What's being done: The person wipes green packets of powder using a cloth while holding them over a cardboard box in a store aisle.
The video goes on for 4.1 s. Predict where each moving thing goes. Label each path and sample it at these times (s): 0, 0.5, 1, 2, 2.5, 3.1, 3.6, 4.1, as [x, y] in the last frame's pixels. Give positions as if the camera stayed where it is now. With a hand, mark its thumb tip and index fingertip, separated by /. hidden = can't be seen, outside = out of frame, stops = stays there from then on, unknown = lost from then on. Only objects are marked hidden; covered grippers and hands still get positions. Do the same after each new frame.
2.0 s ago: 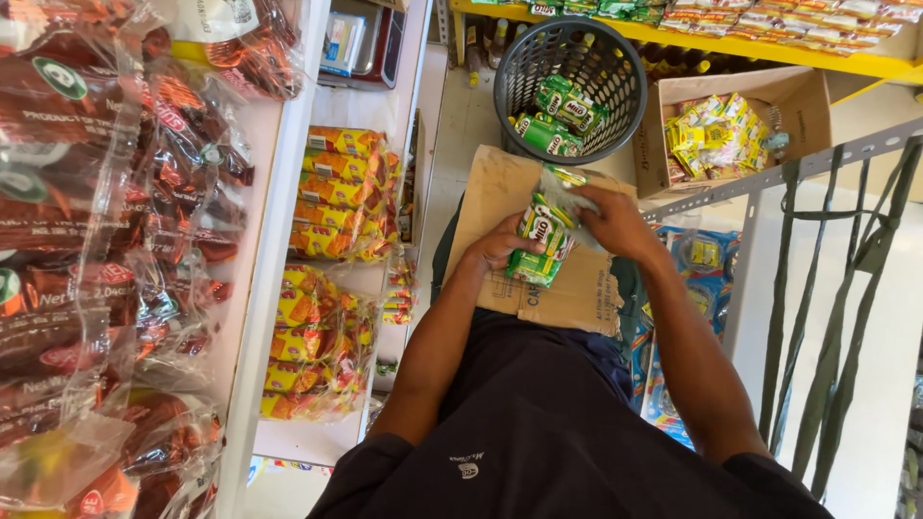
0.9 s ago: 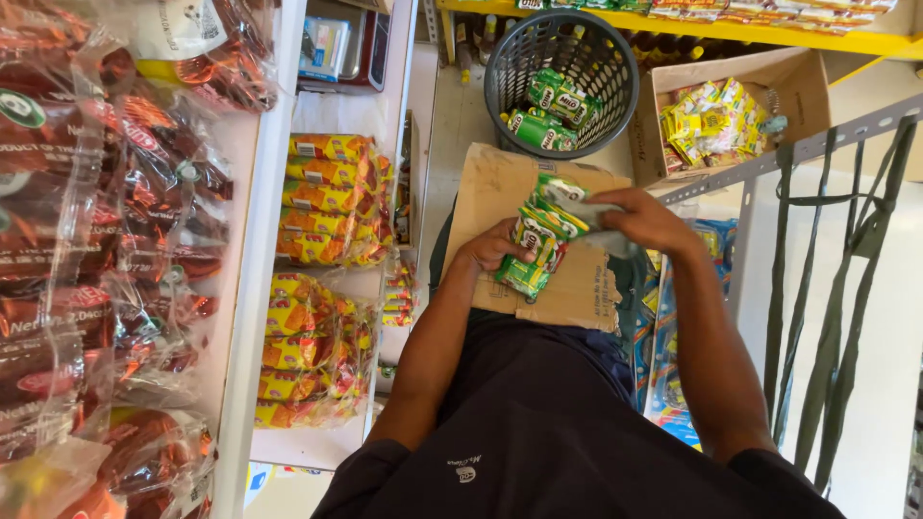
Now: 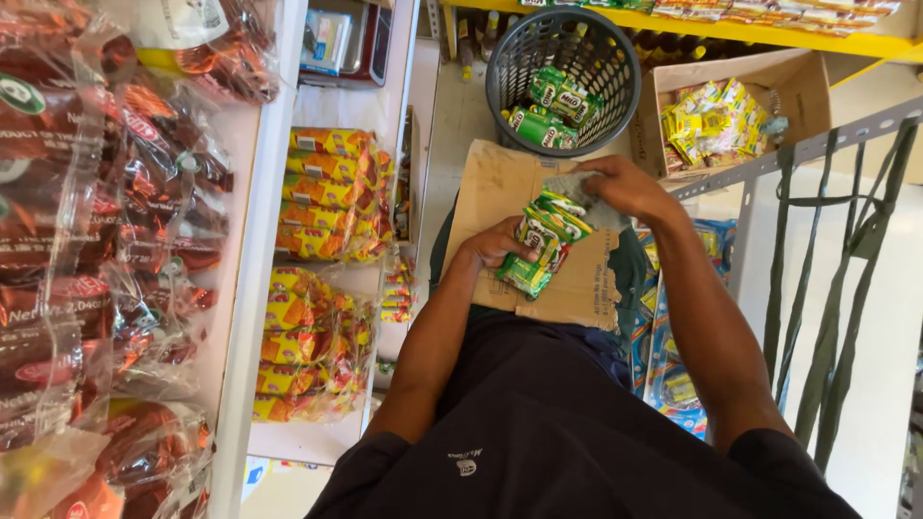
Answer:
bundle of green Milo packets: [541, 245] [534, 237] [537, 241] [535, 193] [538, 203] [562, 218] [549, 213] [516, 216]
grey cloth: [583, 195] [600, 211] [563, 180] [565, 199] [595, 173] [615, 179] [587, 194] [556, 212]
left hand: [538, 263]/[549, 233] [531, 257]/[540, 230] [556, 247]/[560, 211] [535, 196]/[539, 189] [520, 195]/[540, 194] [533, 206]/[547, 189] [533, 190]/[507, 168] [486, 175]/[483, 181]
right hand: [583, 193]/[567, 180] [613, 210]/[597, 189] [545, 212]/[550, 173] [541, 243]/[550, 195] [611, 197]/[610, 161] [614, 185]/[625, 161] [561, 259]/[570, 206] [514, 306]/[557, 211]

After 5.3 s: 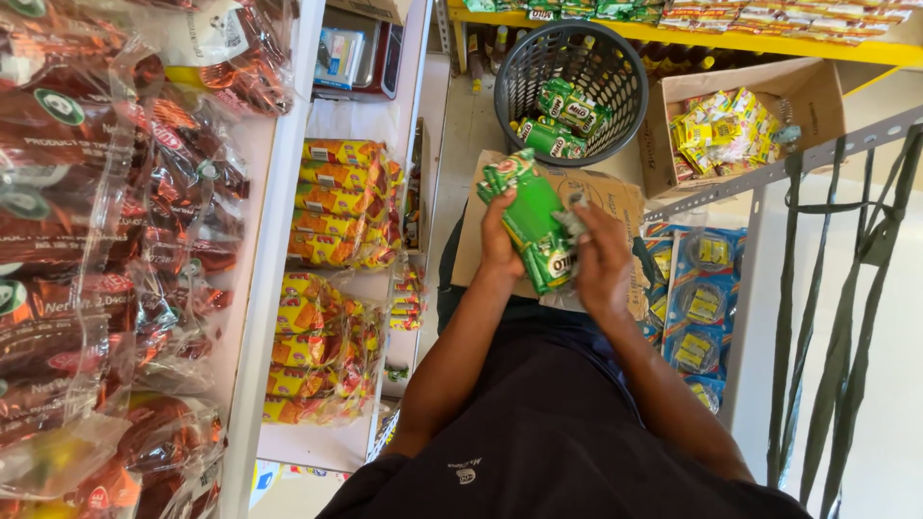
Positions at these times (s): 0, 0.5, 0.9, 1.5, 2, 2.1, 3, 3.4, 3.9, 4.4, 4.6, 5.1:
bundle of green Milo packets: [531, 219] [522, 232] [545, 234] [540, 224] [559, 227] [558, 218] [565, 236] [583, 261] [554, 251] [547, 241] [555, 252] [562, 246]
grey cloth: [574, 219] [546, 207] [611, 215] [644, 219] [591, 184] [602, 227] [611, 194] [614, 180] [579, 170] [560, 204] [584, 177] [600, 190]
left hand: [511, 189]/[527, 186] [508, 188]/[530, 186] [516, 182]/[560, 186] [500, 173]/[533, 174] [520, 180]/[541, 184] [516, 169]/[534, 174] [538, 191]/[564, 204] [566, 212]/[589, 225] [536, 204]/[550, 219] [527, 189]/[548, 194] [536, 202]/[552, 207] [528, 193]/[553, 201]
right hand: [580, 230]/[572, 205] [534, 255]/[528, 208] [628, 217]/[613, 179] [680, 216]/[673, 174] [593, 181]/[584, 165] [600, 197]/[594, 192] [629, 174]/[630, 149] [620, 201]/[636, 163] [575, 192]/[603, 143] [550, 246]/[562, 194] [572, 208]/[587, 165] [626, 174]/[601, 176]

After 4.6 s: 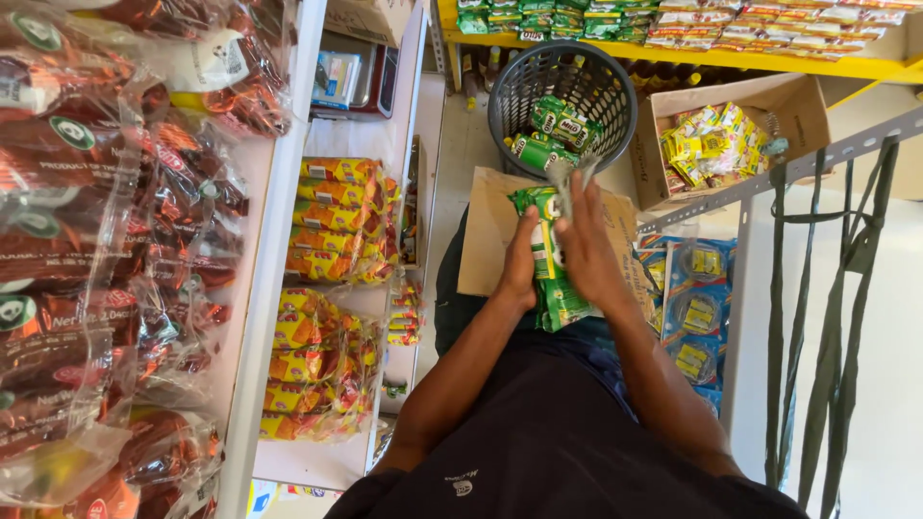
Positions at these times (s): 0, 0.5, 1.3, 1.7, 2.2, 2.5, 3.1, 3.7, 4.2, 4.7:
bundle of green Milo packets: [548, 257] [554, 251] [549, 249] [571, 253] [564, 263] [565, 264] [567, 262] [538, 259] [534, 256] [530, 237]
grey cloth: [573, 183] [590, 195] [576, 203] [606, 187] [605, 188] [614, 191] [609, 193] [547, 202] [542, 209] [588, 238]
left hand: [528, 207]/[544, 213] [519, 199]/[544, 207] [524, 207]/[536, 214] [545, 215]/[559, 219] [546, 220]/[554, 208] [543, 218]/[552, 208] [545, 221]/[565, 224] [514, 211]/[536, 215] [522, 223]/[537, 223] [501, 223]/[525, 223]
right hand: [561, 213]/[576, 171] [615, 179]/[591, 182] [573, 232]/[580, 183] [628, 191]/[603, 187] [577, 220]/[615, 170] [584, 214]/[634, 169] [586, 225]/[614, 182] [542, 240]/[558, 188] [538, 252]/[547, 205] [606, 226]/[603, 201]

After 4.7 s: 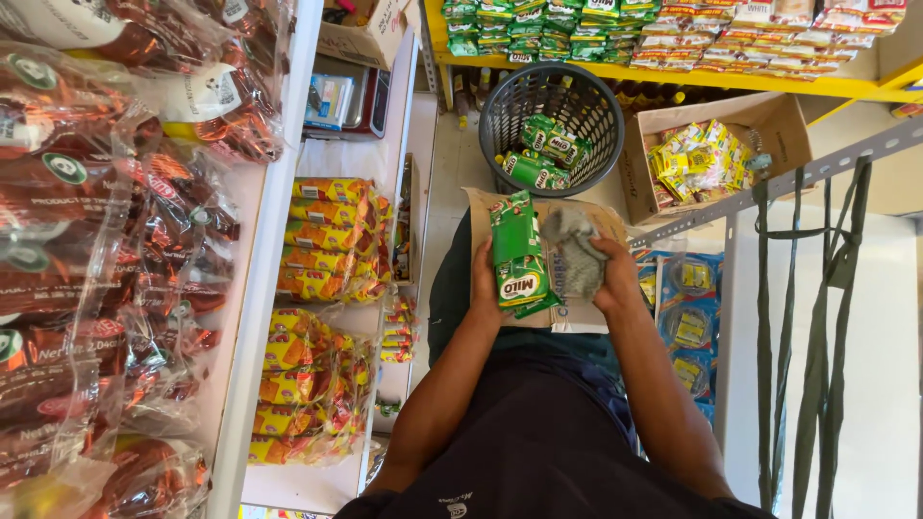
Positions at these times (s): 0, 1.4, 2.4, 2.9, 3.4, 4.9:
grey cloth: [575, 252] [571, 216] [585, 233] [521, 305] [506, 269] [505, 257]
left hand: [491, 240]/[514, 239] [517, 249]/[524, 239] [532, 265]/[526, 238] [489, 237]/[508, 234] [478, 240]/[505, 240] [482, 241]/[503, 241]
right hand: [593, 240]/[589, 217] [578, 193]/[592, 186] [603, 237]/[582, 207] [547, 307]/[524, 298] [519, 296]/[499, 284] [485, 312]/[487, 270]

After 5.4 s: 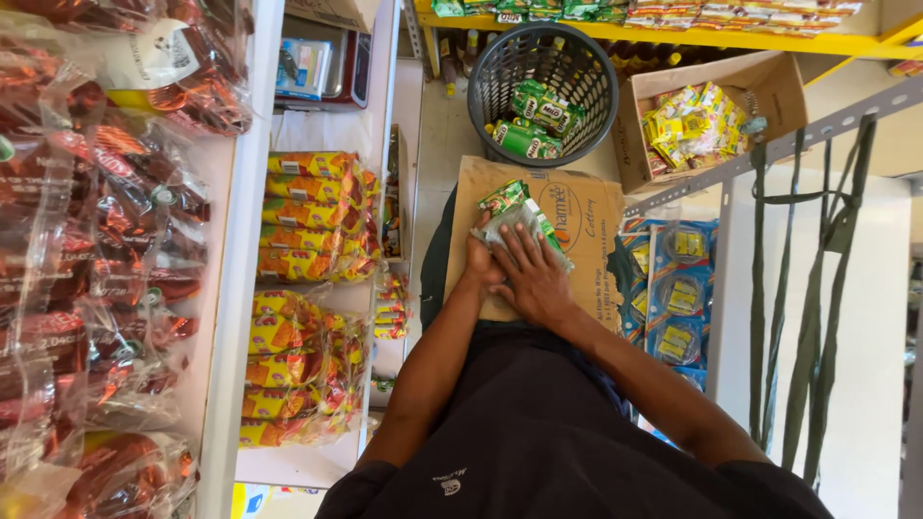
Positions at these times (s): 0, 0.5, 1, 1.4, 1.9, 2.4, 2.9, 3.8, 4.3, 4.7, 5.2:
bundle of green Milo packets: [519, 222] [520, 225] [521, 225] [517, 237] [517, 254] [518, 244] [518, 227] [516, 253] [510, 237] [522, 213] [498, 246]
grey cloth: [511, 229] [511, 234] [511, 233] [525, 196] [524, 190] [517, 203] [521, 231] [508, 186] [541, 239] [550, 225] [509, 210]
right hand: [486, 290]/[491, 243] [487, 300]/[489, 251] [485, 298]/[491, 250] [484, 246]/[499, 196] [489, 233]/[506, 187] [484, 254]/[494, 209] [498, 279]/[500, 242] [482, 221]/[486, 186] [524, 275]/[540, 234] [548, 248]/[555, 218] [487, 240]/[494, 198]

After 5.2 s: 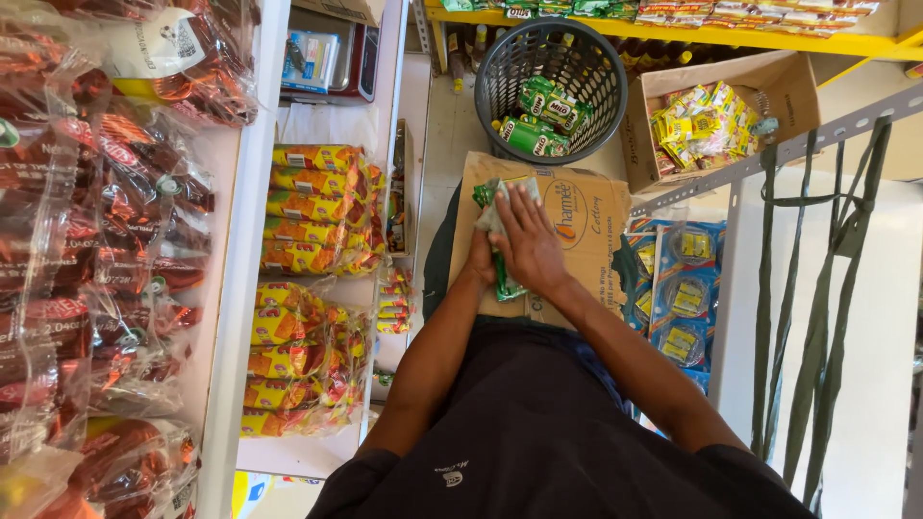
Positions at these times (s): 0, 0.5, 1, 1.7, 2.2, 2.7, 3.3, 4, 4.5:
bundle of green Milo packets: [499, 241] [505, 231] [506, 243] [509, 237] [507, 228] [497, 224] [501, 217] [507, 216] [518, 225]
grey cloth: [511, 203] [493, 235] [521, 193] [552, 197] [532, 190] [512, 201] [502, 229] [499, 225] [585, 192]
right hand: [488, 233]/[495, 191] [489, 265]/[479, 233] [511, 225]/[512, 189] [578, 180]/[570, 176] [514, 223]/[524, 184] [507, 238]/[515, 194] [504, 270]/[487, 239] [511, 248]/[489, 227] [606, 191]/[597, 168]

